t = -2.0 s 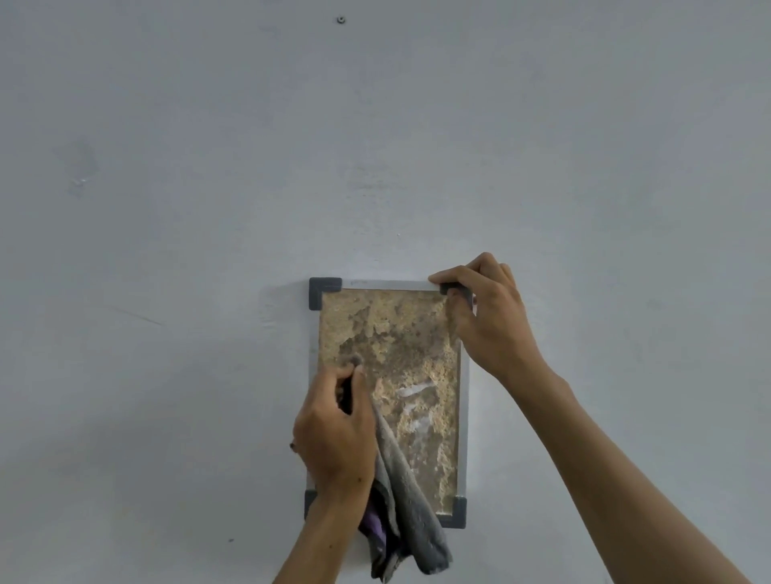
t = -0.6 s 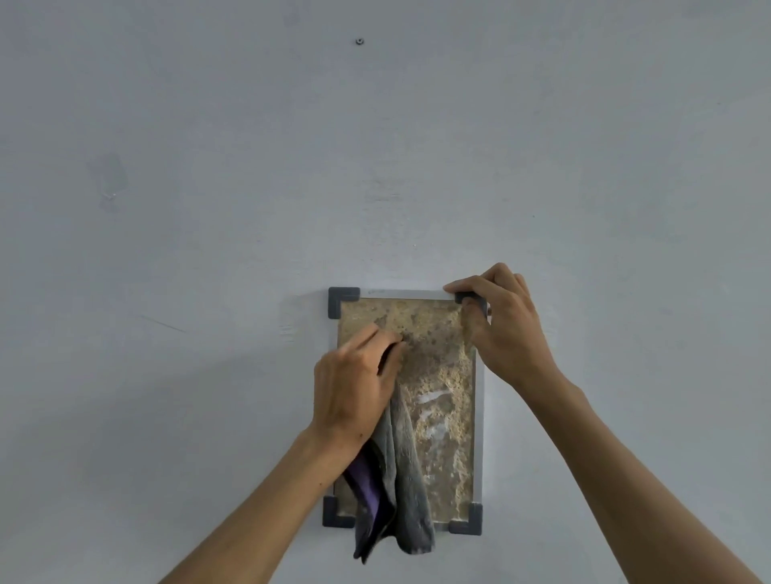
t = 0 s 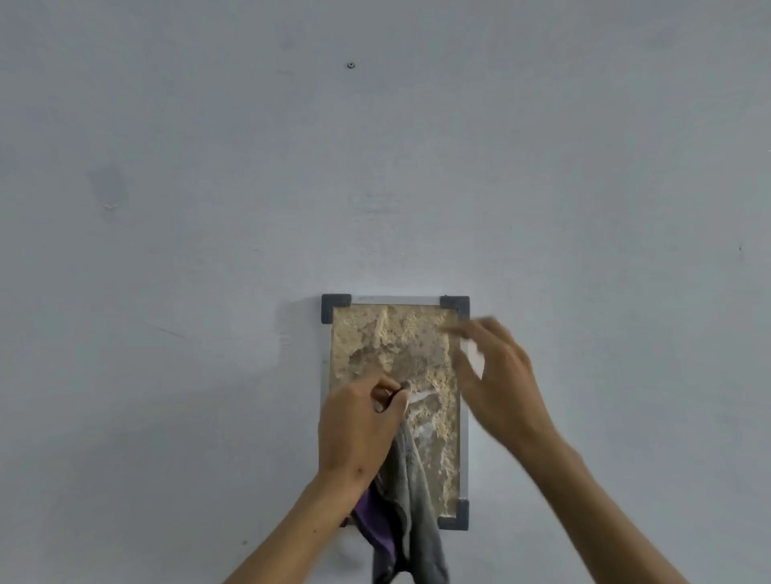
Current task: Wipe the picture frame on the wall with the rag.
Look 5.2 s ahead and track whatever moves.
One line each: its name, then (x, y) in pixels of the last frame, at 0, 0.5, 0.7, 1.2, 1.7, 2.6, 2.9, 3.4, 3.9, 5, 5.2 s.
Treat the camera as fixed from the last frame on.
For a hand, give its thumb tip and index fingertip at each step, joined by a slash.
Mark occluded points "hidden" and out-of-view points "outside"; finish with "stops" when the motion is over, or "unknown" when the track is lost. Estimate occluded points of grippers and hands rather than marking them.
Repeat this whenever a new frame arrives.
grey and purple rag: (398, 500) (438, 512) (453, 496) (422, 488) (416, 506) (407, 516) (427, 529) (460, 507) (465, 499) (461, 520) (455, 529)
left hand: (408, 388)/(406, 391) (399, 362)/(423, 399) (370, 310)/(371, 304) (380, 349)/(375, 290) (381, 350)/(374, 293) (380, 350)/(373, 293) (380, 350)/(374, 294) (381, 350)/(374, 295) (380, 350)/(375, 295) (386, 359)/(375, 296) (387, 360)/(376, 295)
right hand: (452, 349)/(436, 329) (430, 413)/(427, 415) (441, 391)/(436, 389) (426, 389)/(430, 396) (430, 395)/(438, 409) (424, 399)/(431, 412) (416, 413)/(423, 422) (442, 385)/(445, 389) (444, 381)/(448, 385) (450, 409)/(451, 412) (442, 417)/(441, 417)

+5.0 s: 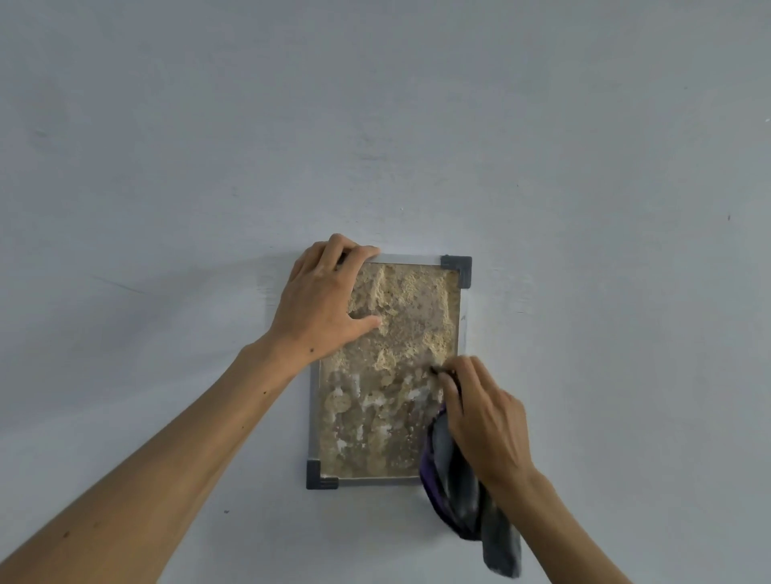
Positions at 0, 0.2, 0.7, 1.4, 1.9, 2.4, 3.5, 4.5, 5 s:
grey and purple rag: (459, 482) (453, 490) (450, 506) (429, 482) (443, 509) (450, 489) (414, 499) (408, 495) (398, 497)
left hand: (382, 322)/(371, 254) (383, 323)/(372, 253) (368, 324)/(370, 248) (365, 327)/(356, 249) (366, 327)/(357, 249) (365, 326)/(356, 250) (366, 327)/(357, 251) (364, 328)/(356, 251) (356, 331)/(358, 248)
right hand: (448, 374)/(449, 376) (439, 381)/(439, 382) (428, 402)/(428, 409) (420, 370)/(418, 378) (428, 410)/(422, 413) (432, 377)/(431, 383) (427, 396)/(436, 403) (430, 381)/(439, 393) (415, 379)/(422, 388)

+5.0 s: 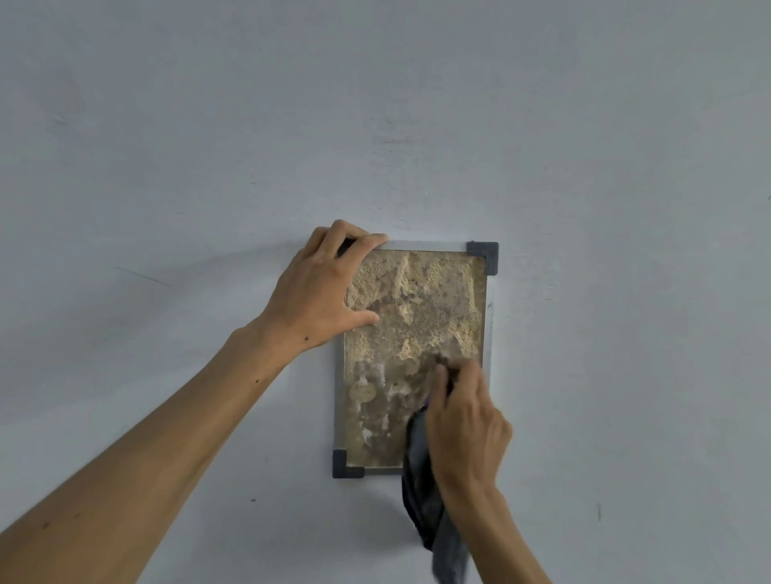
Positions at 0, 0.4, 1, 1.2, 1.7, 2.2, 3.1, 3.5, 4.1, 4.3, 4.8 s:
grey and purple rag: (426, 488) (403, 490) (418, 459) (408, 497) (399, 468) (387, 461) (366, 500) (363, 512) (372, 511) (388, 495) (405, 511)
left hand: (380, 320)/(381, 235) (376, 324)/(381, 236) (370, 326)/(371, 232) (362, 325)/(365, 235) (351, 321)/(351, 232) (346, 317)/(348, 232) (352, 325)/(350, 232) (361, 329)/(349, 232) stops
right hand: (441, 369)/(448, 378) (410, 364)/(418, 376) (390, 342)/(399, 344) (380, 393)/(382, 396) (371, 361)/(374, 363) (368, 337)/(373, 348) (362, 383)/(372, 396) (363, 400)/(373, 413) (366, 395)/(386, 414) (398, 382)/(415, 403) (414, 393)/(426, 411)

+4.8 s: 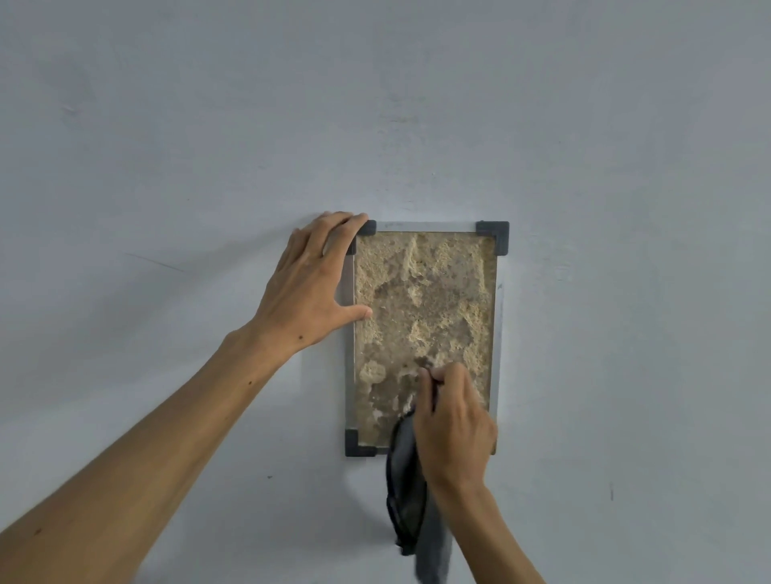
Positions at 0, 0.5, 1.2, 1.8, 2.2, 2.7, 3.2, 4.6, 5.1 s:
grey and purple rag: (414, 488) (392, 494) (447, 474) (462, 477) (445, 474) (439, 477) (448, 485) (480, 517) (480, 524)
left hand: (373, 314)/(358, 214) (375, 318)/(364, 211) (377, 328)/(364, 219) (394, 326)/(365, 220) (397, 324)/(364, 222) (400, 326)/(370, 216) stops
right hand: (423, 374)/(435, 392) (381, 378)/(398, 395) (430, 368)/(432, 378) (453, 368)/(450, 380) (458, 369)/(457, 377) (470, 367)/(474, 374) (481, 368)/(488, 381) (482, 402)/(490, 416) (478, 412)/(485, 426)

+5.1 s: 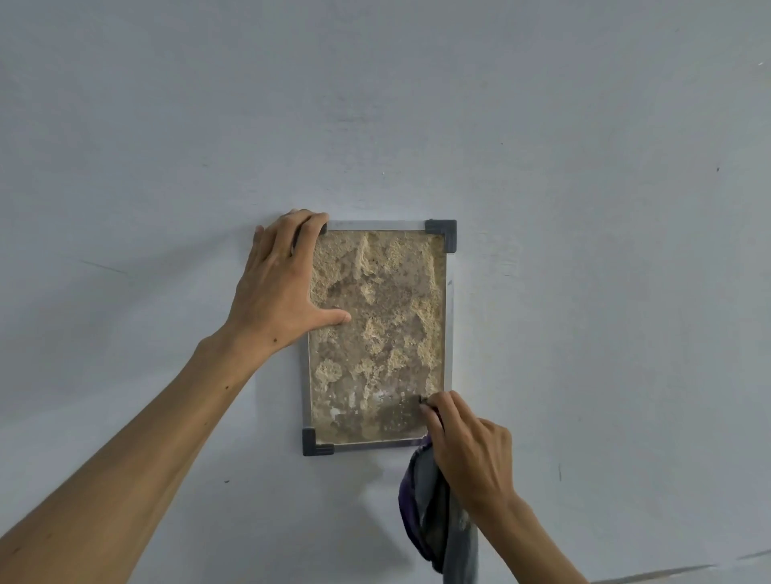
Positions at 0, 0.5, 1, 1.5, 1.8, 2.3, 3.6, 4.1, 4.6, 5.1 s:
grey and purple rag: (434, 512) (430, 487) (425, 468) (406, 484) (413, 474) (398, 495) (405, 446) (424, 464) (385, 481) (281, 486)
left hand: (354, 319)/(322, 216) (354, 320)/(323, 217) (354, 320)/(322, 217) (354, 320)/(324, 219) (353, 320)/(324, 219) (353, 319)/(324, 219) (351, 319)/(323, 216) (352, 320)/(321, 217) (381, 389)/(379, 371) (326, 388)/(323, 369)
right hand: (433, 404)/(439, 417) (429, 381)/(434, 387) (420, 358)/(425, 365) (406, 375)/(407, 378) (407, 366)/(405, 372) (397, 391)/(395, 399) (418, 335)/(422, 344) (421, 354)/(423, 359) (395, 365)/(402, 373) (367, 349)/(356, 364)

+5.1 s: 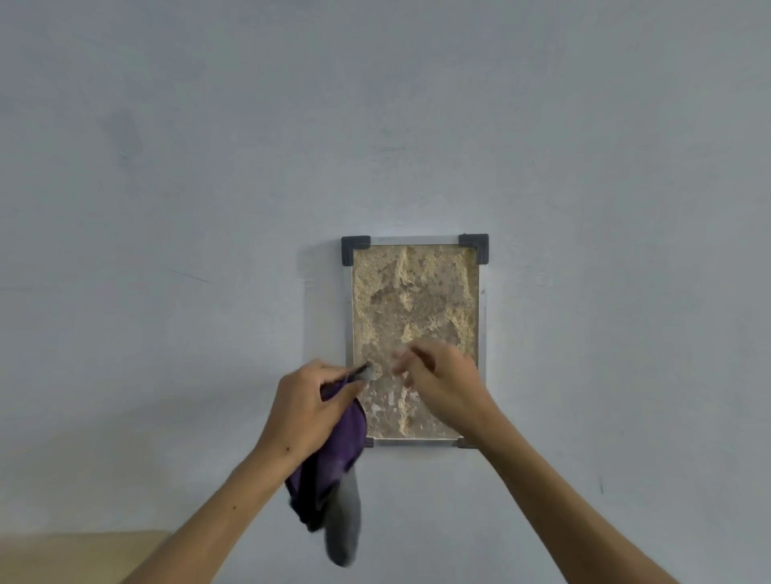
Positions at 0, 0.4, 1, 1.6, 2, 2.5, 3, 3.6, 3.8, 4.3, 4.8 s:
grey and purple rag: (329, 464) (315, 463) (326, 467) (347, 461) (341, 454) (360, 466) (372, 454) (375, 476) (374, 481) (427, 474) (412, 483)
left hand: (368, 383)/(365, 366) (365, 396)/(369, 390) (371, 399)/(374, 398) (372, 392)/(373, 389) (373, 372)/(378, 367) (387, 397)/(389, 396) (381, 379)/(381, 378) (386, 401)/(384, 396) (387, 405)/(380, 400) (411, 392)/(405, 390) (416, 398)/(415, 396)
right hand: (403, 350)/(394, 363) (457, 282)/(454, 262) (479, 254)/(473, 231) (475, 242)/(456, 233) (480, 250)/(456, 234) (475, 249)/(454, 231) (476, 249)/(456, 232) (476, 251)/(457, 231) (474, 252)/(455, 231) (478, 254)/(455, 231) (481, 254)/(455, 231)

